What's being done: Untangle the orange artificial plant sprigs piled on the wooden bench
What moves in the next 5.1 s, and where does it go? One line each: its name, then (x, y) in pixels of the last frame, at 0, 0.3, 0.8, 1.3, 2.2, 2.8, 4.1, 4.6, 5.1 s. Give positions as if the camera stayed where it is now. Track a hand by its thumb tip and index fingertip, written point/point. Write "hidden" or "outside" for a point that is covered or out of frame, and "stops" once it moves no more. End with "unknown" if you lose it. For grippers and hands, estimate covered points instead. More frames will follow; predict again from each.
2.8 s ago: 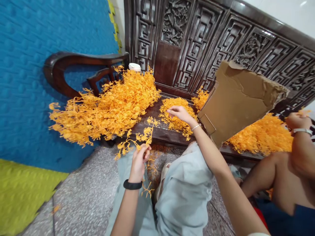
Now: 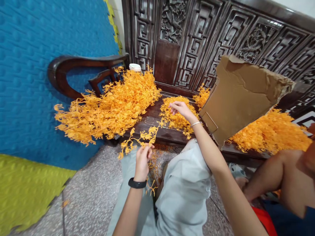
left hand: (151, 144)/(153, 148) (148, 144)/(151, 148) (146, 144)/(149, 148) (146, 144)/(149, 147) (152, 144)/(153, 145) (148, 142)/(148, 146) (153, 146)/(155, 154) (153, 144)/(155, 153) (144, 143)/(148, 143)
right hand: (169, 104)/(169, 108) (159, 110)/(157, 120) (150, 124)/(146, 123) (152, 118)/(152, 119) (155, 111)/(158, 114) (152, 108)/(152, 111) (186, 98)/(184, 100) (188, 104)/(188, 104) (178, 104)/(180, 103)

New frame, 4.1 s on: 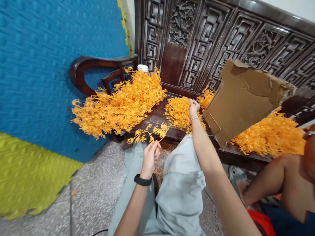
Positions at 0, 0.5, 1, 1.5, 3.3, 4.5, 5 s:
orange artificial plant sprig: (153, 137) (153, 136) (148, 134) (146, 134) (153, 135) stops
left hand: (159, 141)/(160, 149) (158, 140)/(160, 148) (151, 138)/(155, 139) (151, 138)/(152, 139) (153, 142)/(153, 146) (154, 141)/(154, 151) (158, 140)/(159, 141)
right hand: (191, 99)/(188, 101) (192, 104)/(192, 105) (182, 104)/(184, 103) (178, 100)/(177, 100) (157, 118)/(159, 118) (191, 101)/(191, 100) (194, 108)/(193, 107)

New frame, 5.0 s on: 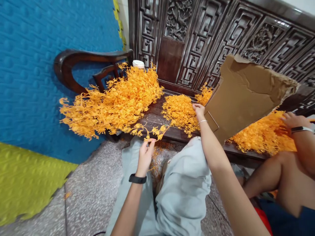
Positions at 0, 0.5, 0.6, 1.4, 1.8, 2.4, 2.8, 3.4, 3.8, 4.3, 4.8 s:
orange artificial plant sprig: (150, 134) (150, 137) (151, 139) (146, 141) (144, 138) (145, 139) (151, 137) (155, 136) (154, 136) (151, 139) (152, 140)
left hand: (155, 141)/(156, 142) (151, 140)/(152, 145) (150, 140)/(150, 147) (142, 140)/(142, 148) (139, 139)/(140, 147) (141, 140)/(142, 147) (148, 139)/(149, 146) (153, 142)/(154, 148) (150, 140)/(151, 146) (142, 140)/(142, 147) (148, 140)/(148, 146)
right hand: (193, 106)/(192, 105) (172, 103)/(171, 104) (163, 105)/(161, 107) (141, 125)/(143, 124) (147, 117)/(148, 113) (148, 112)/(152, 110) (157, 108)/(156, 104) (188, 101)/(191, 99) (185, 104)/(185, 102) (168, 97)/(161, 102) (142, 126)/(138, 118)

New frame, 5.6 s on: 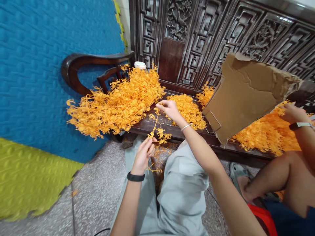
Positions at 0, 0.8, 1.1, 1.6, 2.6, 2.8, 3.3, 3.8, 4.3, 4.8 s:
orange artificial plant sprig: (156, 134) (158, 138) (158, 138) (159, 138) (159, 139) (159, 138) (159, 136) (161, 143) (157, 142) (155, 142)
left hand: (153, 139)/(157, 141) (153, 140)/(155, 144) (153, 139)/(155, 144) (154, 140)/(155, 145) (155, 141)/(154, 148) (156, 140)/(155, 147) (155, 138)/(156, 147) (155, 141)/(153, 152) (152, 139)/(150, 148) (150, 139)/(147, 148)
right hand: (155, 104)/(158, 110) (190, 100)/(190, 100) (191, 100)/(192, 98) (175, 101)/(173, 102) (159, 119)/(165, 117) (159, 113)/(164, 113) (159, 108)/(164, 110) (186, 91)/(186, 96) (194, 101)/(193, 104) (186, 101)/(185, 102)

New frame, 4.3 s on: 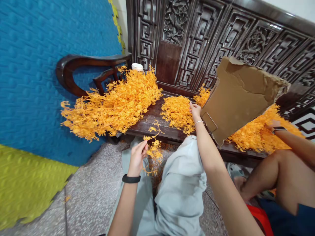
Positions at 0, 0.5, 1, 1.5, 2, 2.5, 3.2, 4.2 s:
orange artificial plant sprig: (154, 144) (152, 144) (151, 149) (151, 150) (150, 144) (154, 149) (156, 150) (151, 149)
left hand: (149, 141)/(147, 150) (146, 141)/(143, 151) (147, 144)/(140, 154) (147, 143)/(141, 154) (146, 142)/(142, 152) (148, 142)/(143, 154) (152, 142)/(146, 155) (147, 141)/(143, 154)
right hand: (190, 102)/(189, 105) (182, 102)/(182, 103) (157, 121)/(151, 119) (153, 142)/(153, 141) (149, 122)/(152, 121) (167, 102)/(168, 103) (183, 102)/(185, 102) (149, 134)/(148, 132)

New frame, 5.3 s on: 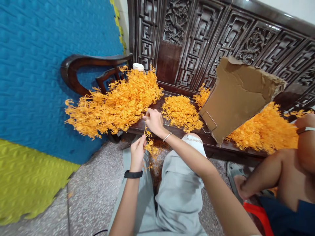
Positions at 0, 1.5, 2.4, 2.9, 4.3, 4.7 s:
left hand: (147, 137)/(144, 147) (148, 137)/(150, 141) (147, 137)/(150, 141) (149, 137)/(150, 143) (151, 134)/(152, 140) (148, 134)/(148, 140)
right hand: (147, 112)/(148, 114) (149, 131)/(150, 127) (148, 131)/(150, 124) (149, 121)/(152, 116) (151, 110)/(155, 107) (149, 110)/(151, 107)

